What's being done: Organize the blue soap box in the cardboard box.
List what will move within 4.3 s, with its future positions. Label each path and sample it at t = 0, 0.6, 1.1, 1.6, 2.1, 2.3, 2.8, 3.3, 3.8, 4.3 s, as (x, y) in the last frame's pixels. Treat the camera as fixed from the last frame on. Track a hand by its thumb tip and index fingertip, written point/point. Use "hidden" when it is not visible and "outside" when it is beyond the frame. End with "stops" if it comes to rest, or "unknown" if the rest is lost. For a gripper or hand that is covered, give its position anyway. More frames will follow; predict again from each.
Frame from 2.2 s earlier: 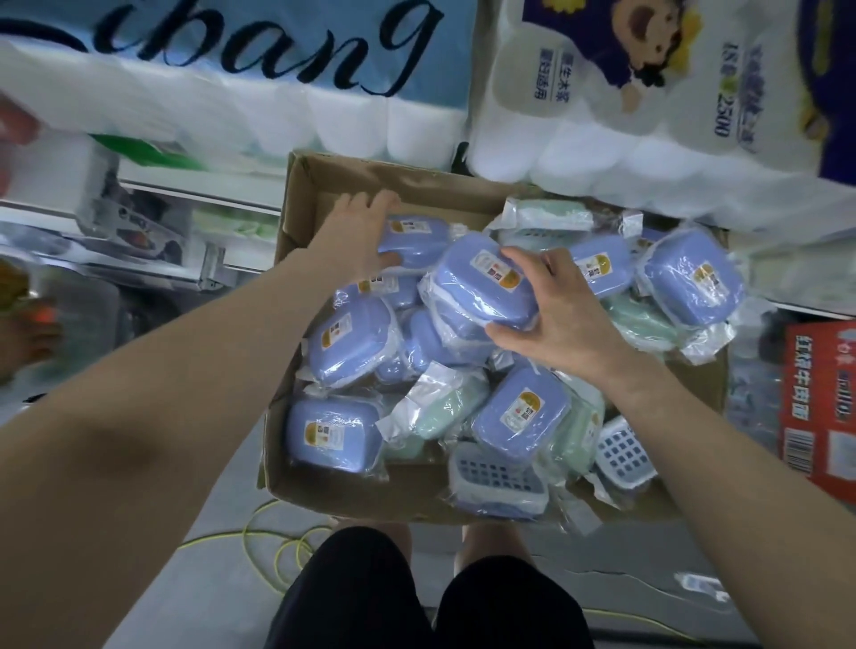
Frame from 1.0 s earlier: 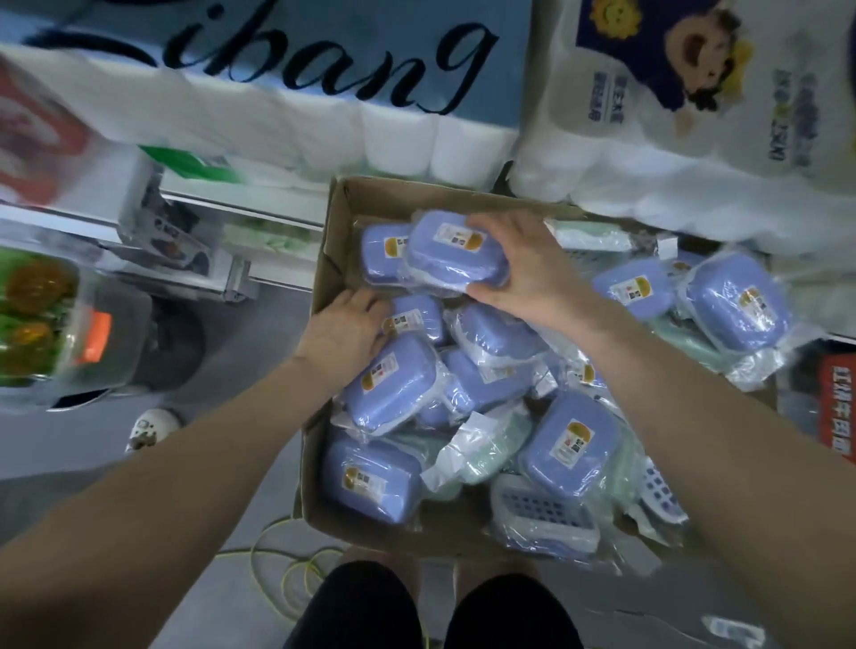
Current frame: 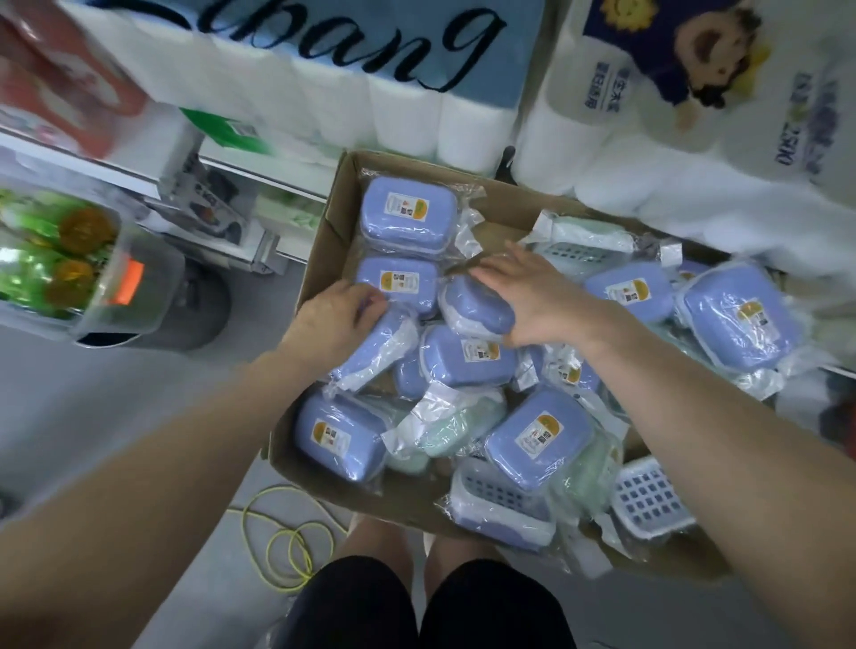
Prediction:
blue soap box: (374, 348) (395, 290) (386, 279) (386, 279) (386, 279) (386, 279) (386, 279) hidden hidden hidden
blue soap box: (476, 305) (513, 288) (387, 187) (392, 196) stops
blue soap box: (468, 356) (468, 356) (468, 356) (468, 356) (468, 356) (468, 356) (468, 356) (468, 356) (454, 362) (405, 354)
blue soap box: (340, 434) (340, 434) (340, 434) (340, 434) (340, 434) (340, 434) (340, 434) (340, 434) (351, 448) (341, 442)
blue soap box: (571, 369) (571, 369) (571, 369) (571, 369) (507, 312) (509, 306) (453, 283) (384, 273) stops
left hand: (384, 300)/(378, 293) (380, 323)/(386, 263) (357, 310)/(351, 240) (349, 303)/(328, 224) (346, 343)/(364, 295) (343, 362)/(365, 305) (331, 371)/(341, 307) (319, 390)/(313, 345) (353, 416)/(344, 390) (326, 393)/(319, 342)
right hand: (497, 341)/(472, 264) (484, 313)/(516, 245) (401, 223)/(405, 132) (402, 254)/(454, 195) (510, 326)/(542, 295) (497, 332)/(539, 306) (484, 341)/(478, 268) (482, 326)/(466, 263) (473, 365)/(465, 335) (407, 356)/(459, 325)

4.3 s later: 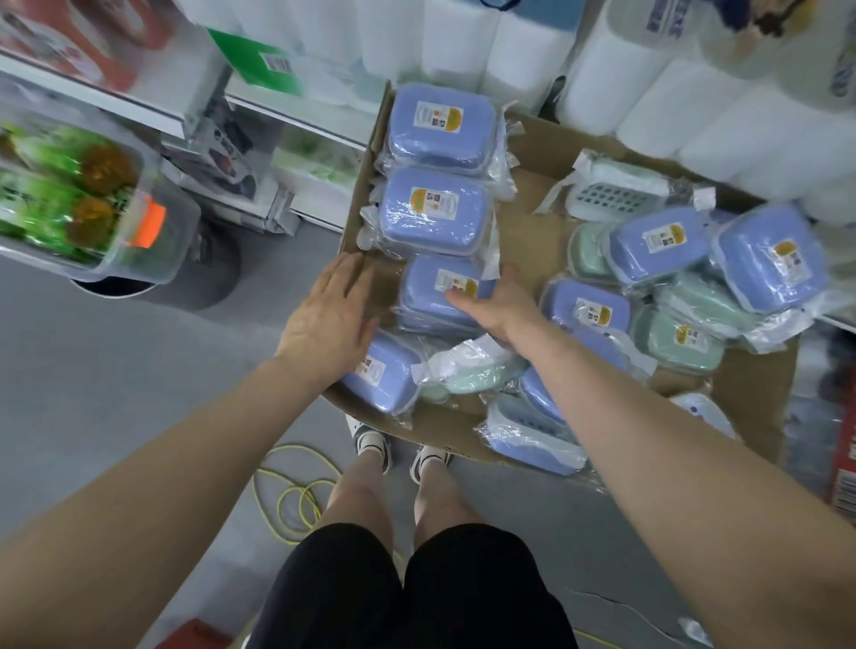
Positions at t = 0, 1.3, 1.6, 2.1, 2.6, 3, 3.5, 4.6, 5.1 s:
blue soap box: (445, 289) hidden hidden hidden hidden (491, 294) (491, 294) hidden (429, 278)
blue soap box: (381, 372) (451, 286) (447, 281) (434, 282) (437, 275) (441, 267) (461, 277) (446, 269) (402, 326)
green soap box: (479, 371) (555, 289) (583, 265) (520, 292) (542, 219) stops
green soap box: (433, 389) (433, 389) (433, 389) (433, 389) (393, 359) (484, 383) (646, 290) stops
left hand: (368, 323)/(362, 273) (437, 317)/(452, 256) (433, 302)/(459, 246) (413, 307)/(441, 239) (413, 300)/(440, 236) (414, 293)/(433, 225) (453, 303)/(439, 248) (425, 304)/(430, 221) (365, 352)/(383, 279)
right hand: (449, 289)/(496, 265) (591, 277)/(601, 278) (592, 275)/(647, 225) (526, 323)/(541, 321) (424, 398)/(419, 330) (536, 383)/(499, 342) (658, 328)/(673, 257) (474, 331)/(485, 317) (449, 290)/(452, 285)

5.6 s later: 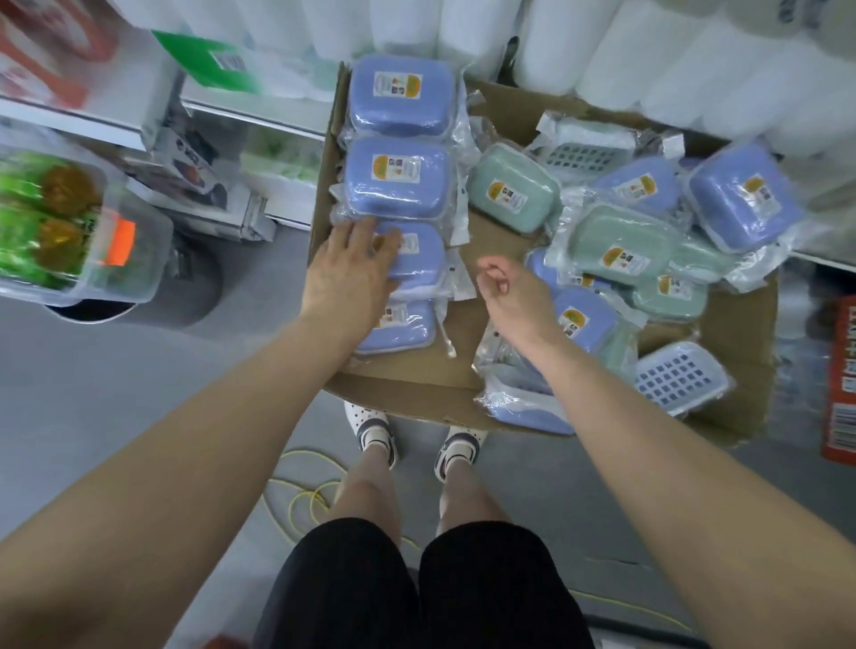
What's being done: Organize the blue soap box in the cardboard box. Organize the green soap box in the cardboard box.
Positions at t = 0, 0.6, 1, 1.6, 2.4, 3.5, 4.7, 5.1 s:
blue soap box: (397, 325) (387, 309) (383, 307) (383, 307) (383, 307) hidden hidden hidden
blue soap box: (405, 257) (390, 246) (403, 251) (403, 251) (403, 251) (403, 251) (403, 251) hidden
blue soap box: (551, 268) (551, 268) (551, 268) (551, 268) (551, 268) (547, 278) (538, 272) (396, 241)
blue soap box: (580, 321) (580, 321) (580, 321) (504, 344) (383, 362) (378, 373) stops
blue soap box: (527, 403) (527, 403) (527, 403) (529, 403) (464, 344) (389, 340) stops
blue soap box: (742, 195) (742, 195) (742, 195) (742, 195) (742, 195) (742, 195) (731, 182) (506, 130)
left hand: (391, 281)/(390, 230) (385, 366)/(373, 312) (506, 357)/(495, 321) (485, 387)/(489, 304) (336, 364)/(355, 323) (425, 250)/(425, 234) (535, 299)/(520, 225) (364, 273)/(365, 207)
right hand: (485, 274)/(477, 264) (418, 260)/(438, 238) (612, 257)/(604, 239) (560, 394)/(566, 378) (482, 320)/(464, 304) (534, 305)/(540, 264) (702, 220)/(763, 157) (510, 178)/(533, 91)

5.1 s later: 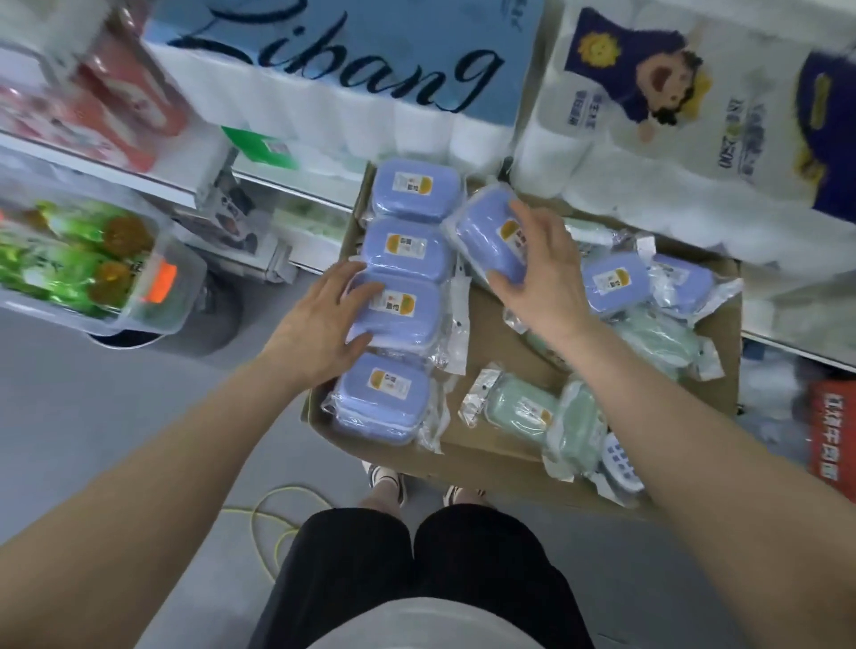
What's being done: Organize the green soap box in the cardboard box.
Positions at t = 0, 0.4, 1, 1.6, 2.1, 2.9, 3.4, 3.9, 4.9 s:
blue soap box: (492, 236) (413, 207) (428, 209) stops
blue soap box: (614, 282) (614, 282) (614, 282) (623, 284) (603, 336) (390, 380) (394, 388) (370, 385) (370, 385)
blue soap box: (681, 285) (681, 285) (681, 285) (670, 282) (697, 304) (438, 282) (412, 277) stops
green soap box: (659, 337) (659, 337) (659, 337) (659, 337) (659, 337) (659, 337) (659, 337) (649, 333) (630, 287)
green soap box: hidden hidden (577, 294) (577, 294) (577, 294) (577, 294) (577, 294) (577, 294) (596, 319)
left hand: (367, 338)/(374, 285) (384, 333)/(384, 293) (541, 295)/(543, 277) (609, 312)/(602, 253) (576, 376)/(587, 307) (351, 418)/(374, 368) (393, 381)/(400, 341) (560, 354)/(575, 311) (585, 335)/(572, 308)
right hand: (494, 272)/(515, 208) (430, 243)/(417, 189) (650, 321)/(663, 280) (674, 309)/(696, 265) (694, 339)/(744, 297) (456, 329)/(468, 266) (487, 327)/(494, 281) (675, 362)/(693, 324) (630, 298)/(644, 262)

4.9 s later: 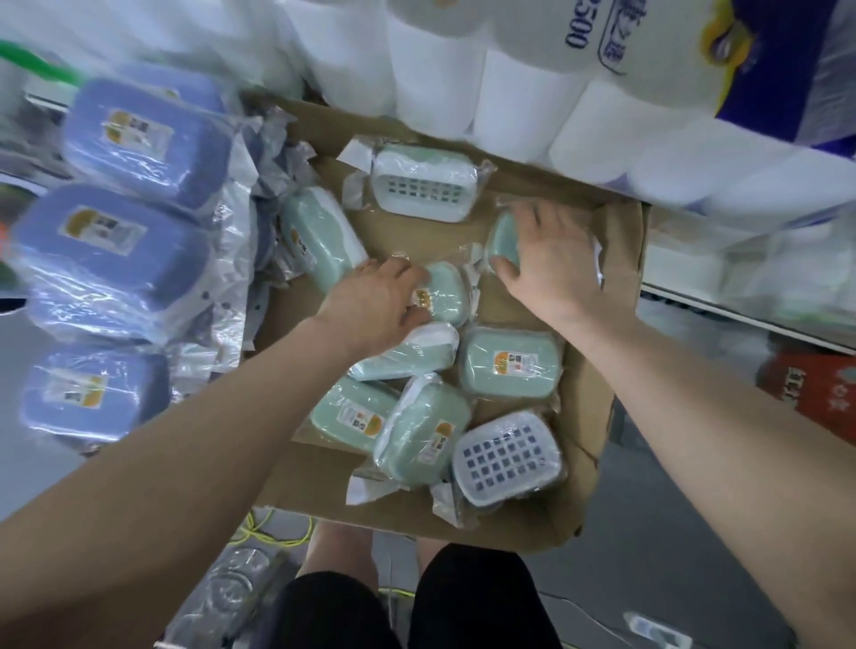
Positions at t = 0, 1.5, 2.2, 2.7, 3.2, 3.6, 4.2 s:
green soap box: (321, 237) (321, 237) (321, 237) (305, 256) (334, 240) (412, 222) (584, 236)
green soap box: (408, 352) (406, 319) (417, 323) (414, 312) (518, 326) (529, 298) (545, 309)
green soap box: (424, 183) (529, 245) (551, 233) (551, 233) (551, 233) (551, 233) hidden
green soap box: (511, 363) (511, 363) (501, 321) (509, 348) stops
green soap box: (435, 292) hidden (403, 278) stops
left hand: (429, 311)/(423, 273) (392, 323)/(385, 283) (404, 345)/(388, 267) (344, 298)/(309, 250) (356, 258)/(304, 232) (413, 265)/(377, 189) (535, 262)/(592, 191)
right hand: (499, 258)/(518, 207) (543, 292)/(541, 221) (497, 339)/(502, 291) (451, 337)/(422, 266) (538, 376)/(549, 299) (524, 335)/(534, 280) (608, 345)/(620, 326)

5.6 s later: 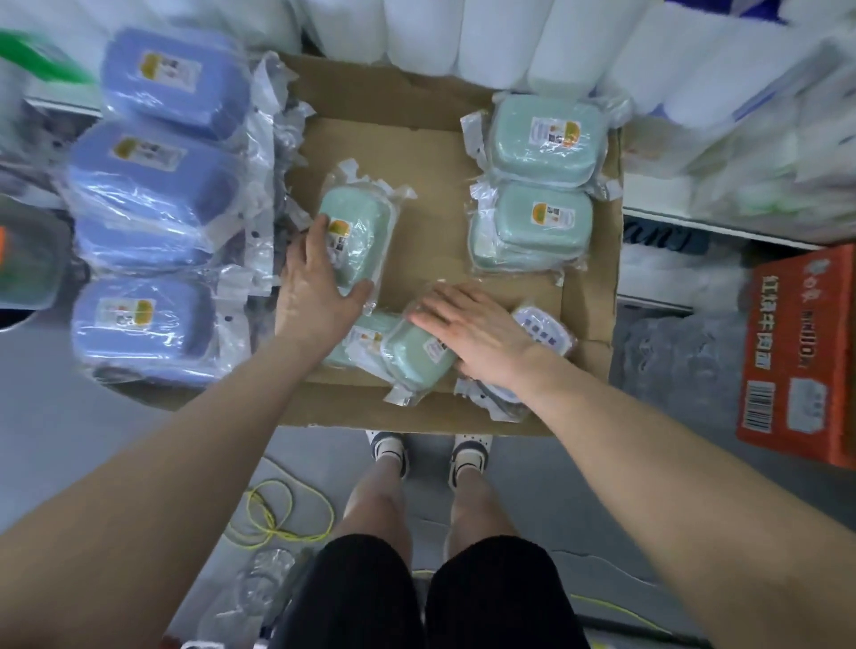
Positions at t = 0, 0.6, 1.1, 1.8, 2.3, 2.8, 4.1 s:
blue soap box: (538, 337) (538, 337) (514, 365) (567, 218) (383, 204) (144, 88) (105, 69)
green soap box: (354, 238) (408, 241) (391, 279) (518, 336) (502, 352) stops
green soap box: (420, 348) (548, 208) (522, 234) stops
green soap box: (366, 343) (366, 343) (366, 343) (366, 343) (366, 343) (366, 343) (341, 335)
left hand: (368, 281)/(320, 213) (408, 290)/(363, 218) (393, 326)/(362, 257) (490, 369)/(512, 307) (286, 319)/(279, 261) (156, 247)/(119, 180) (230, 329)/(229, 292)
right hand: (464, 364)/(416, 311) (556, 244)/(557, 163) (539, 394)/(490, 331) (560, 250)/(581, 184) (382, 185)/(393, 200) (152, 39)/(160, 58) (355, 373)/(350, 297)

